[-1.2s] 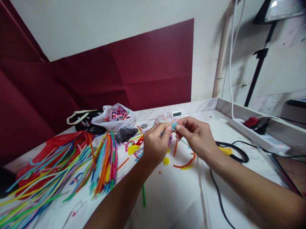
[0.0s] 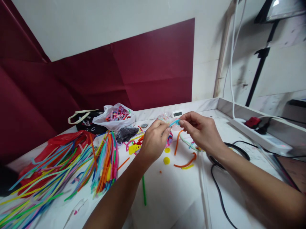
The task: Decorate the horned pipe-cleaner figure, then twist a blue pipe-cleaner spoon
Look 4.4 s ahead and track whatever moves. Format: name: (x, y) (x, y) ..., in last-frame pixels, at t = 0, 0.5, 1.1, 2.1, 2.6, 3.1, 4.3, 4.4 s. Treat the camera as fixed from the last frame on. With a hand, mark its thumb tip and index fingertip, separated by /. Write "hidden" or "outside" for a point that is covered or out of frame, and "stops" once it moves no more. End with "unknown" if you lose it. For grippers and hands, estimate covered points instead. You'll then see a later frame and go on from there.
light blue pipe cleaner with spiral end: (173, 123) (160, 133) (159, 119) (151, 117) (146, 117) (145, 116) (141, 114) (141, 116)
left hand: (169, 128)/(172, 130) (158, 119)/(161, 119) (168, 122)/(165, 126) (164, 119)/(162, 120) stops
right hand: (179, 122)/(179, 123) (168, 138)/(170, 139) (171, 141)/(176, 148) (174, 134)/(173, 130) (176, 129)/(175, 126) (178, 124)/(177, 123) (174, 131)/(174, 132) (171, 131)/(172, 130)

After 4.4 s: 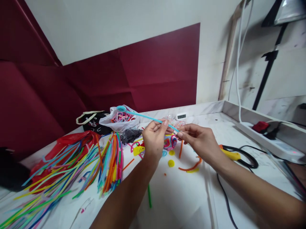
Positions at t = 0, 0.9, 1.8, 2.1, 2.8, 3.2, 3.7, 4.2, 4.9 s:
light blue pipe cleaner with spiral end: (148, 118) (148, 118) (169, 121) (153, 117) (150, 119) (158, 120) (154, 119) (151, 120) (166, 123)
left hand: (169, 121)/(167, 122) (170, 121)/(168, 123) (183, 132)/(182, 135) (174, 124)/(173, 125) (172, 122)/(170, 124) (178, 127)/(177, 127) (175, 126)/(174, 126) (173, 123)/(171, 124) (179, 130)/(180, 129)
right hand: (177, 133)/(179, 132) (182, 129)/(180, 131) (198, 141)/(191, 144) (182, 137)/(181, 140) (181, 130)/(180, 131) (189, 134)/(184, 136) (182, 135)/(180, 135) (180, 130)/(180, 132) (187, 136)/(184, 140)

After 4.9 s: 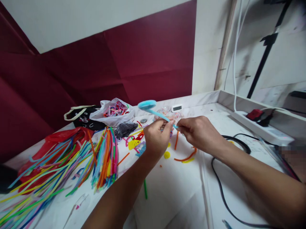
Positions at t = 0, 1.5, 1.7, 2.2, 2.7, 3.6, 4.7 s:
light blue pipe cleaner with spiral end: (159, 114) (160, 111) (169, 114) (149, 113) (149, 111) (151, 113) (166, 114)
left hand: (173, 121)/(174, 120) (173, 120)/(172, 130) (177, 124)/(174, 134) (169, 114)/(169, 118) (166, 115)/(168, 124) (167, 115)/(168, 125) (176, 123)/(172, 135)
right hand: (181, 128)/(179, 132) (180, 128)/(179, 130) (186, 130)/(183, 134) (175, 122)/(175, 123) (176, 123)/(176, 126) (174, 124)/(175, 126) (181, 127)/(179, 131)

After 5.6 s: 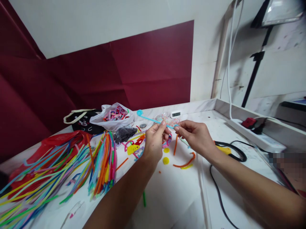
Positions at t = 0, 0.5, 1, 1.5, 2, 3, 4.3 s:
light blue pipe cleaner with spiral end: (156, 122) (157, 118) (167, 120) (157, 122) (157, 121) (156, 119) (158, 119)
left hand: (168, 121)/(167, 132) (170, 124)/(169, 135) (175, 129)/(170, 140) (168, 121)/(167, 132) (168, 121)/(167, 132) (167, 122)/(165, 133) (169, 123)/(168, 135)
right hand: (175, 128)/(175, 131) (178, 132)/(178, 134) (189, 135)/(184, 137) (176, 129)/(176, 131) (177, 129)/(176, 131) (174, 134)/(177, 134) (175, 132)/(175, 135)

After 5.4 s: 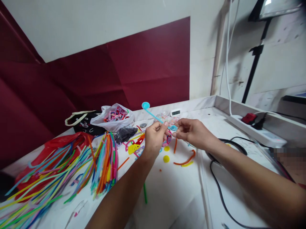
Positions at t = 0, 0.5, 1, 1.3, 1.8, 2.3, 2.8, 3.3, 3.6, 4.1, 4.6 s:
light blue pipe cleaner with spiral end: (158, 119) (158, 121) (159, 121) (161, 120) (170, 121) (167, 121) (180, 135) (177, 134) (174, 136) (174, 140) (174, 139)
left hand: (168, 123)/(167, 133) (168, 122)/(169, 132) (167, 122)/(167, 133) (170, 124)/(168, 135) (174, 128)/(169, 139) (173, 128)/(169, 139) (181, 147)/(172, 153) (182, 135)/(178, 142) (179, 133)/(177, 138) (179, 137)/(177, 142) (178, 137)/(176, 143)
right hand: (173, 134)/(175, 132) (170, 129)/(173, 131) (173, 129)/(173, 133) (175, 131)/(176, 136) (178, 135)/(179, 140) (177, 135)/(179, 137) (188, 120)/(182, 117) (185, 124)/(184, 126) (183, 121)/(183, 127) (185, 131)/(183, 133) (189, 133)/(183, 131)

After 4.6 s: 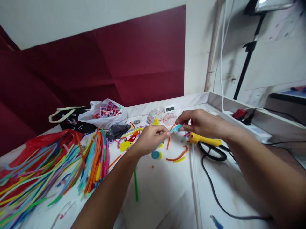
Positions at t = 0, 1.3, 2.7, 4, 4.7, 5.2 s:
light blue pipe cleaner with spiral end: (166, 135) (154, 118) (154, 117) (152, 117) (153, 117) (161, 120)
left hand: (170, 134)/(168, 140) (151, 111)/(147, 115) (161, 120)/(159, 126) (159, 116)/(158, 123) (161, 119)/(159, 125) (167, 125)/(164, 133)
right hand: (181, 129)/(175, 127) (160, 125)/(166, 129) (166, 127)/(170, 134) (162, 121)/(167, 125) (167, 125)/(170, 131) (174, 130)/(177, 136)

